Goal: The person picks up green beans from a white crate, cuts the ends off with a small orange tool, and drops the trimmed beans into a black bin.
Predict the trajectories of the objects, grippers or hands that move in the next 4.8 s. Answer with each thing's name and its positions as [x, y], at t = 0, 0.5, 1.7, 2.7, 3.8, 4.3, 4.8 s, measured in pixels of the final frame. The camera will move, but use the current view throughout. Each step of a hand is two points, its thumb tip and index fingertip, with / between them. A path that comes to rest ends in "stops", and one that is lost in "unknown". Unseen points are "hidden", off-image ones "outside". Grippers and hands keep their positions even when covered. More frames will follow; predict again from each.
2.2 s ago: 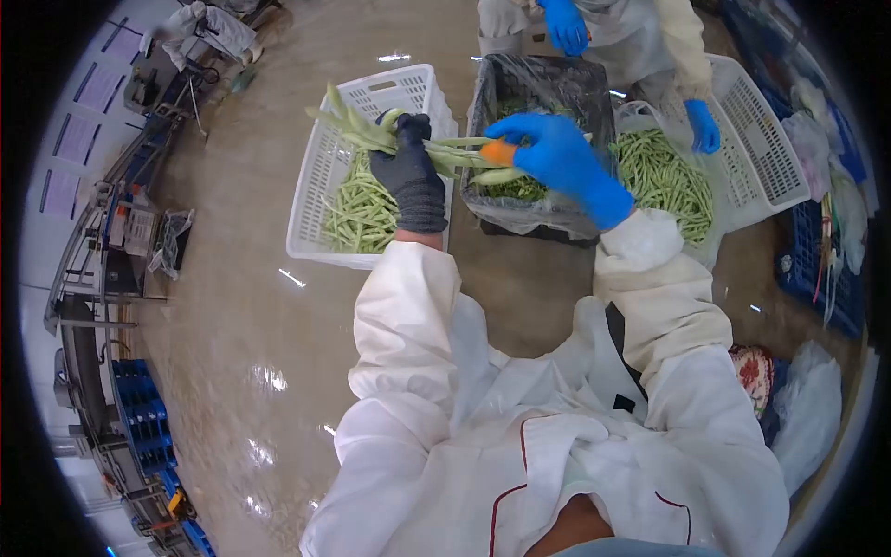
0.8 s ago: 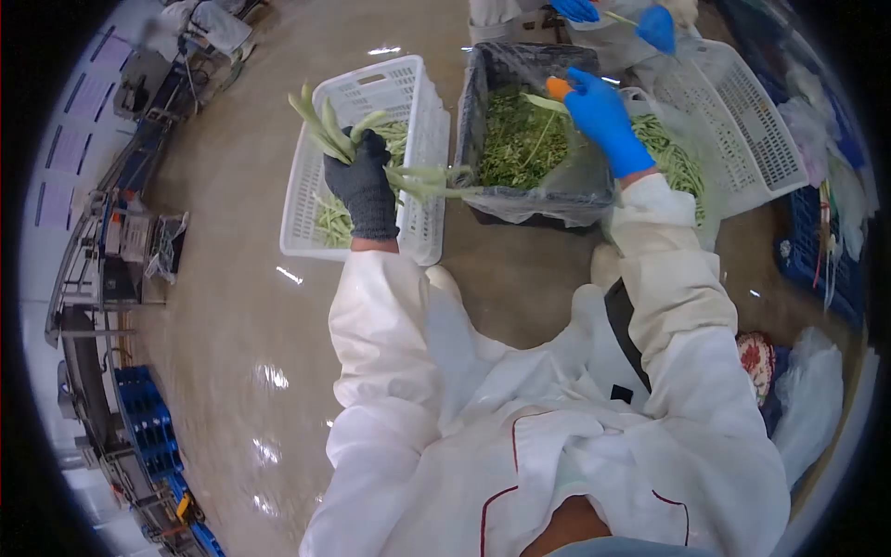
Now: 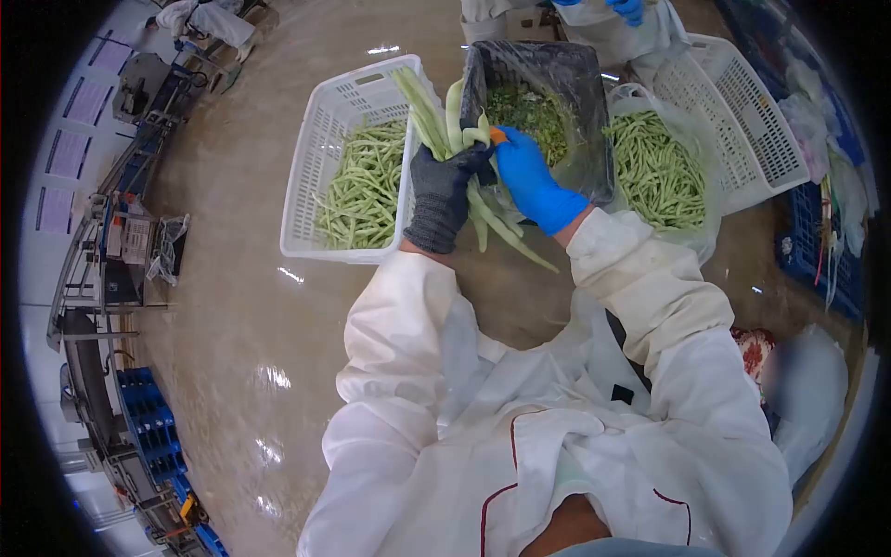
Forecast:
bunch of green beans: [452, 156] [439, 155] [336, 172] [414, 165] [304, 199] [345, 211] [361, 207]
small orange cutter: [497, 135] [490, 141] [487, 160] [512, 132] [521, 196] [504, 225] [488, 251]
single green bean: hidden [548, 326] [548, 326] [548, 326] hidden [549, 325] [458, 246]
left hand: [486, 146]/[475, 132] [475, 163]/[446, 129] [340, 148]/[322, 132] [446, 163]/[432, 153] [309, 170]/[302, 169] [334, 180]/[337, 177] [364, 173]/[356, 170]
right hand: [490, 137]/[480, 132] [489, 140]/[473, 127] [479, 161]/[471, 149] [512, 132]/[494, 117] [521, 198]/[518, 193] [564, 332]/[566, 325] [487, 252]/[472, 241]

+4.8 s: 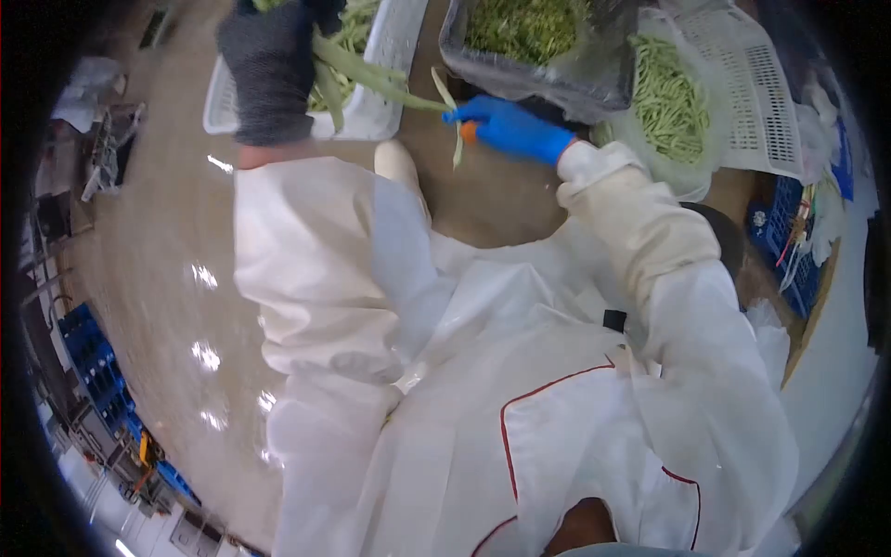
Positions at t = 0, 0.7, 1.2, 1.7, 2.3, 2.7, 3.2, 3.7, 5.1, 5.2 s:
bunch of green beans: [313, 45] outside [484, 1] outside outside outside outside outside outside outside
small orange cutter: [469, 131] [550, 10] outside [554, 21] [535, 9] [564, 0] outside [559, 8] [533, 4] [506, 22]
left hand: outside outside [528, 16]/outside outside outside outside outside outside outside outside
right hand: [469, 132]/[450, 116] [552, 7]/outside outside [556, 15]/outside [537, 9]/outside outside outside [556, 4]/outside [534, 9]/outside [508, 25]/outside

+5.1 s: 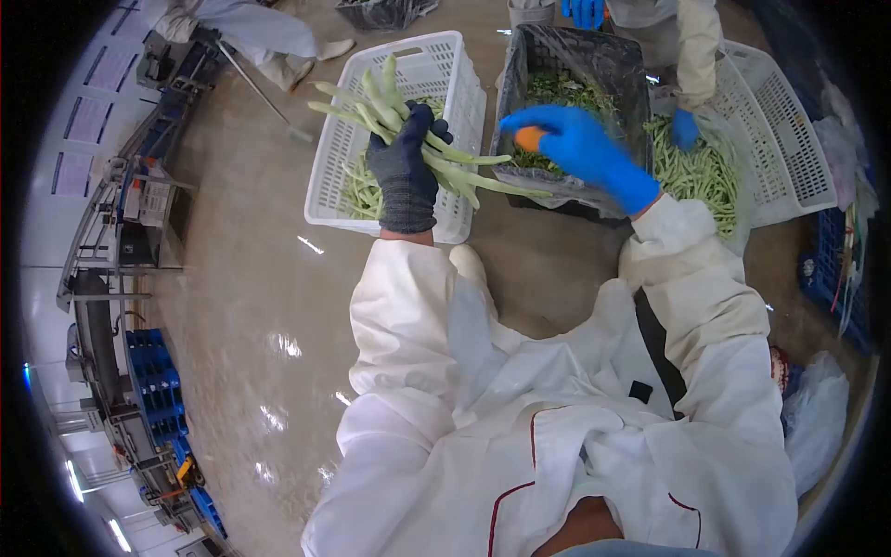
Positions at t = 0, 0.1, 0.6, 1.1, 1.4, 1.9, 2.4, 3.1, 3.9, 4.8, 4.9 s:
bunch of green beans: [411, 139] [416, 138] [445, 147] [348, 149] [449, 148] [472, 149] [423, 151] [424, 144] [479, 152] [319, 165] [301, 172]
small orange cutter: [529, 138] [508, 160] [520, 165] [573, 122] [538, 117] [542, 120] [545, 127] [576, 85] [533, 148] [542, 121] [543, 119]
left hand: [423, 112]/[415, 108] [435, 114]/[423, 108] [471, 126]/[459, 118] [369, 131]/[345, 137] [478, 144]/[463, 136] [505, 152]/[491, 138] [444, 121]/[443, 114] [442, 123]/[442, 115] [492, 170]/[480, 154] [325, 131]/[316, 133] [304, 140]/[295, 145]
right hand: [530, 143]/[511, 122] [508, 163]/[488, 144] [516, 170]/[501, 162] [574, 114]/[567, 88] [534, 116]/[522, 89] [538, 127]/[525, 113] [542, 122]/[532, 90] [570, 80]/[563, 71] [530, 145]/[513, 129] [604, 167]/[603, 163] [619, 154]/[618, 151]

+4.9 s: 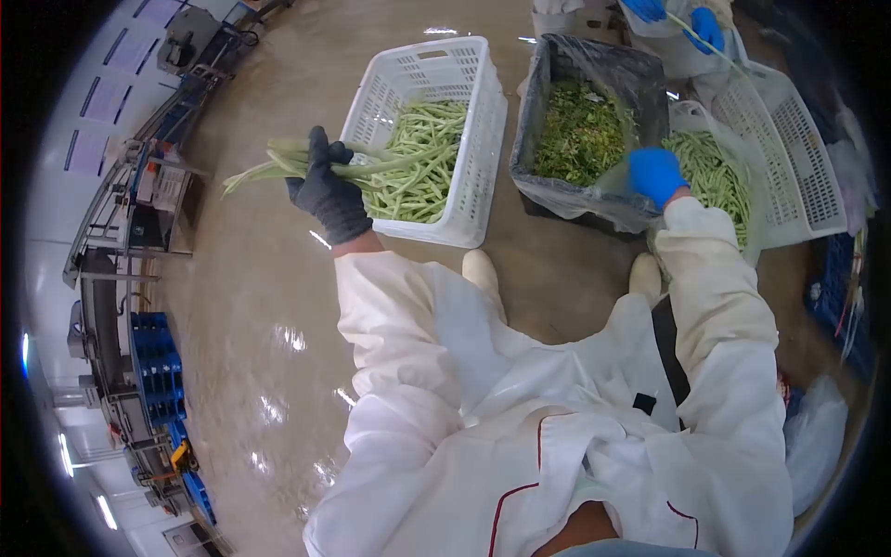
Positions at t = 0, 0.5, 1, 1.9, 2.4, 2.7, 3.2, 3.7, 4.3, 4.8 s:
bunch of green beans: [323, 167] [472, 147] [497, 159] [519, 168] [474, 145] [487, 154] [441, 156] [434, 176] [433, 176] [469, 170]
small orange cutter: [568, 131] [573, 117] [582, 129] [581, 102] [565, 153] [546, 182] hidden hidden [534, 242] hidden
single green bean: hidden hidden hidden [555, 130] [512, 130] [546, 224] [550, 224] [536, 221] [537, 248] [513, 158]
left hand: [328, 135]/[319, 140] [504, 141]/[504, 128] [513, 170]/[505, 156] [542, 185]/[540, 172] [484, 118]/[489, 105] [499, 127]/[501, 122] [466, 129]/[459, 122] [452, 135]/[444, 132] [446, 139]/[442, 134] [485, 124]/[496, 115]
right hand: [638, 170]/[637, 166] [578, 119]/[556, 89] [584, 128]/[567, 111] [577, 103]/[568, 96] [561, 150]/[545, 141] [541, 181]/[525, 168] [586, 243]/[584, 243] [547, 226]/[546, 217] [531, 246]/[529, 246] [532, 209]/[514, 195]

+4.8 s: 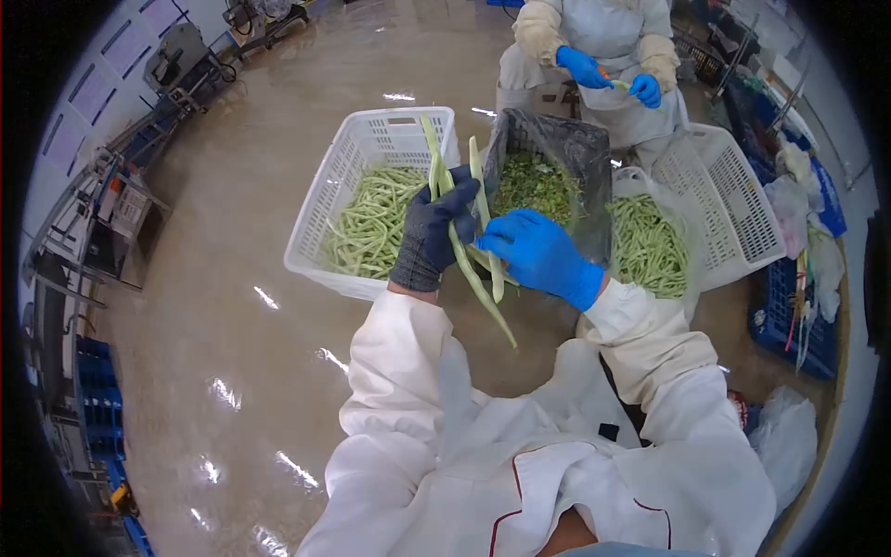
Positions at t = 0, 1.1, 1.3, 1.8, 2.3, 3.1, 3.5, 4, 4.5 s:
bunch of green beans: [451, 223] [485, 217] [462, 206] [344, 204] [374, 202] [462, 208] [477, 228] [437, 196] [404, 192]
small orange cutter: hidden [535, 205] [525, 217] [555, 205] [514, 234] [516, 217] [519, 219] [535, 195] [512, 217]
single green bean: [484, 216] [507, 213] hidden hidden hidden hidden hidden hidden hidden
left hand: [468, 184]/[476, 178] [504, 224]/[501, 209] [486, 198]/[484, 184] [347, 173]/[330, 169] [364, 165]/[358, 158] [486, 214]/[482, 208] [499, 242]/[485, 238] [456, 183]/[454, 170] [423, 176]/[427, 166]
right hand: [500, 258]/[486, 246] [535, 204]/[527, 196] [523, 217]/[513, 213] [553, 201]/[547, 180] [508, 234]/[505, 237] [510, 217]/[500, 190] [520, 218]/[511, 208] [531, 195]/[527, 192] [520, 218]/[508, 204]

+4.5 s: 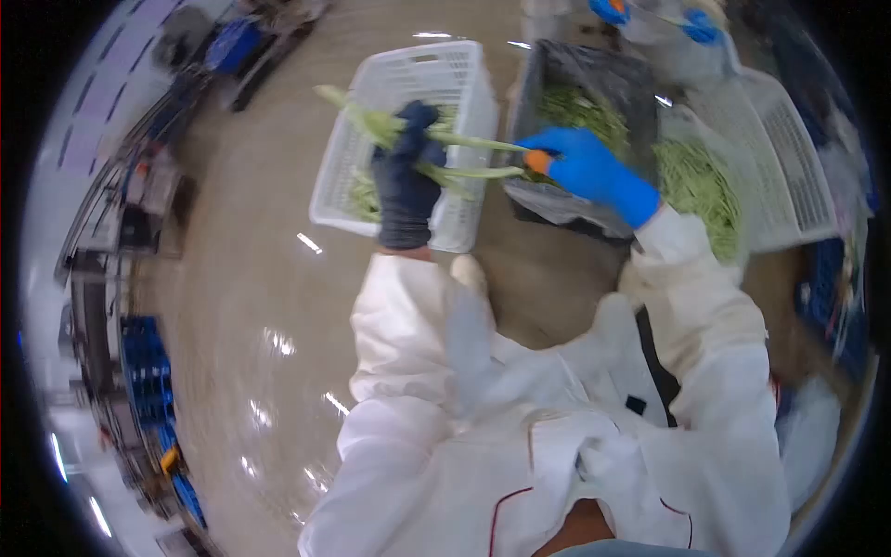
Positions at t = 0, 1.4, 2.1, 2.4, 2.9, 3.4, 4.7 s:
bunch of green beans: [404, 142] [540, 167] [367, 140] [417, 129] [382, 141] [413, 131] [432, 118]
small orange cutter: [537, 162] [565, 187] [594, 129] [529, 166] [547, 140] [542, 161] [539, 151]
left hand: [423, 122]/[429, 109] [542, 187]/[532, 173] [355, 117]/[362, 101] [404, 99]/[415, 87] [374, 113]/[374, 100] [423, 108]/[425, 92] [431, 93]/[442, 77]
right hand: [546, 163]/[533, 146] [567, 180]/[553, 160] [599, 129]/[576, 97] [529, 169]/[505, 154] [541, 129]/[529, 95] [542, 166]/[525, 154] [531, 157]/[512, 140]

